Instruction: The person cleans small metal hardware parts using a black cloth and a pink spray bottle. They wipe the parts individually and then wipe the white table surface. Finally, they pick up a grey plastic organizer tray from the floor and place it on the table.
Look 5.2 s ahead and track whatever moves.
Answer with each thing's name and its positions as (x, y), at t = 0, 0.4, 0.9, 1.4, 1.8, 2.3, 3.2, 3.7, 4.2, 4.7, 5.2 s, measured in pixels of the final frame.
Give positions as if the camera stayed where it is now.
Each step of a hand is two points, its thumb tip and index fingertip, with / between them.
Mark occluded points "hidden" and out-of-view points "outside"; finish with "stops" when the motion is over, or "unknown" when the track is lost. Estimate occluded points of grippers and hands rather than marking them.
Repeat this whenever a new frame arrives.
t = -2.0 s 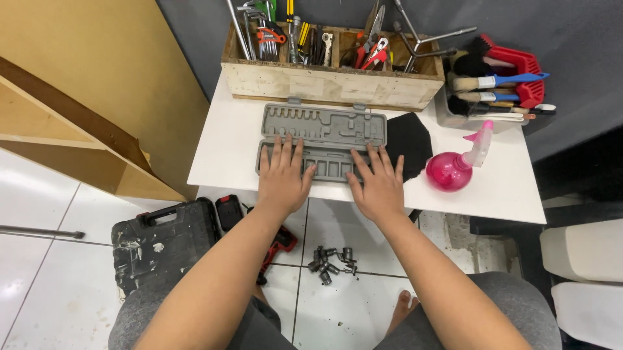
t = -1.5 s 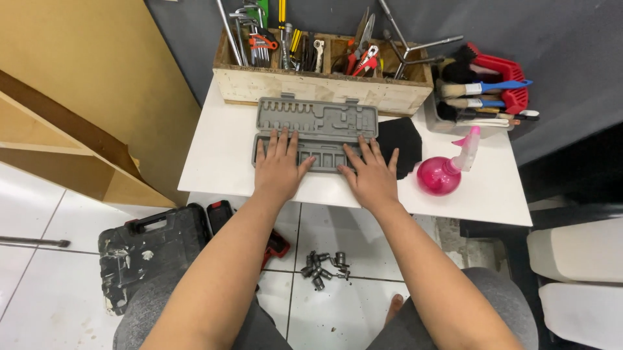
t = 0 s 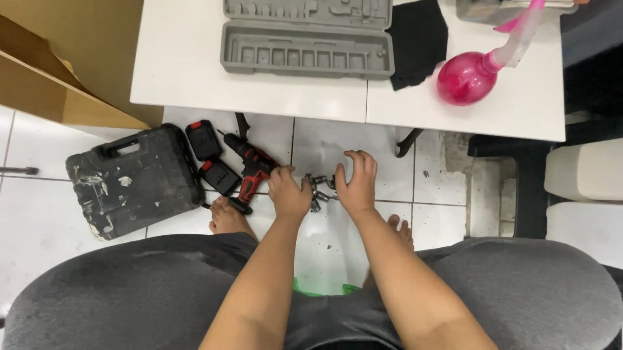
bunch of metal sockets: (319, 190) (319, 190) (324, 177) (326, 173) (328, 174) (330, 173) (305, 168) (306, 177) (302, 177) (301, 178) (289, 181)
chrome socket: hidden hidden hidden hidden hidden hidden hidden (331, 196) (317, 181) (310, 184) hidden
left hand: (306, 176)/(294, 167) (322, 217)/(306, 181) (329, 205)/(315, 180) (331, 196)/(321, 181) (326, 186)/(321, 186) (330, 183)/(322, 182) (306, 159)/(317, 166) (309, 172)/(308, 168) (294, 167)/(308, 166) (285, 168)/(303, 172) (272, 173)/(292, 171)
right hand: (341, 163)/(345, 152) (327, 202)/(337, 181) (334, 191)/(339, 176) (336, 188)/(340, 178) (341, 187)/(346, 178) (349, 182)/(344, 178) (315, 185)/(308, 172) (333, 201)/(335, 188) (315, 184)/(320, 177) (333, 191)/(334, 188) (319, 207)/(328, 200)

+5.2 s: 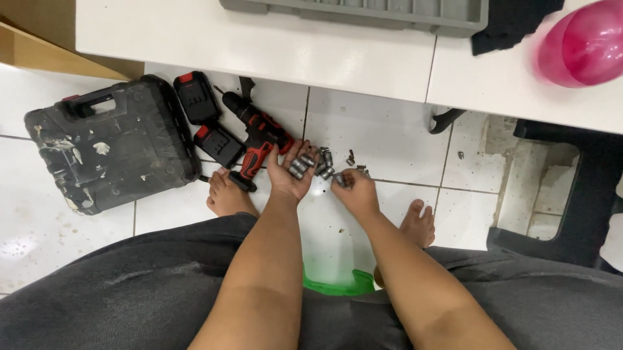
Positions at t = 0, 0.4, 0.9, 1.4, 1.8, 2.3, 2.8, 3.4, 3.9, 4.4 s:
bunch of metal sockets: (301, 165) (310, 162) (306, 164) (294, 162) (306, 160) (303, 160) (285, 163) (300, 155) (285, 163) (288, 162)
chrome socket: (340, 180) (318, 166) hidden hidden hidden hidden hidden hidden hidden hidden
chrome socket: hidden hidden (345, 170) (337, 167) (320, 159) hidden hidden hidden hidden hidden
chrome socket: hidden hidden hidden hidden hidden hidden (334, 153) (315, 174) hidden hidden
left hand: (277, 142)/(300, 141) (294, 141)/(317, 141) (295, 138)/(306, 143) (282, 141)/(294, 143) (294, 140)/(309, 142) (297, 140)/(304, 144) (277, 143)/(284, 146) (292, 136)/(300, 138) (260, 165)/(258, 162) (275, 146)/(278, 143)
right hand: (329, 184)/(340, 175) (306, 165)/(313, 151) (341, 164)/(342, 155) (322, 173)/(333, 163) (311, 158)/(317, 139) (332, 143)/(331, 135) (332, 159)/(336, 148) (299, 172)/(299, 158) (311, 167)/(323, 159) (318, 165)/(326, 153)

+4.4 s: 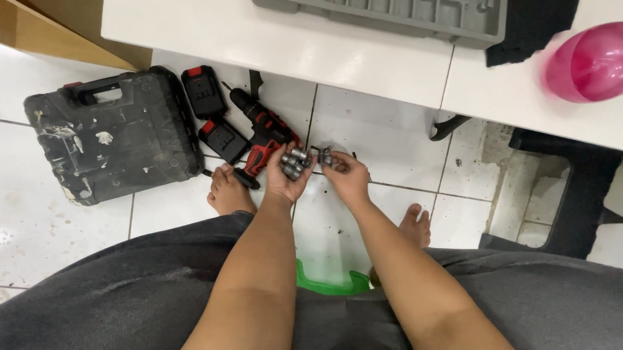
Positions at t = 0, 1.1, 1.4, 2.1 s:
bunch of metal sockets: (294, 163) (285, 164) (290, 163) (312, 160)
chrome socket: hidden (323, 154) (320, 150) (332, 166)
left hand: (283, 147)/(285, 144) (260, 164)/(260, 160) (277, 148)/(281, 146) (313, 139)/(319, 142)

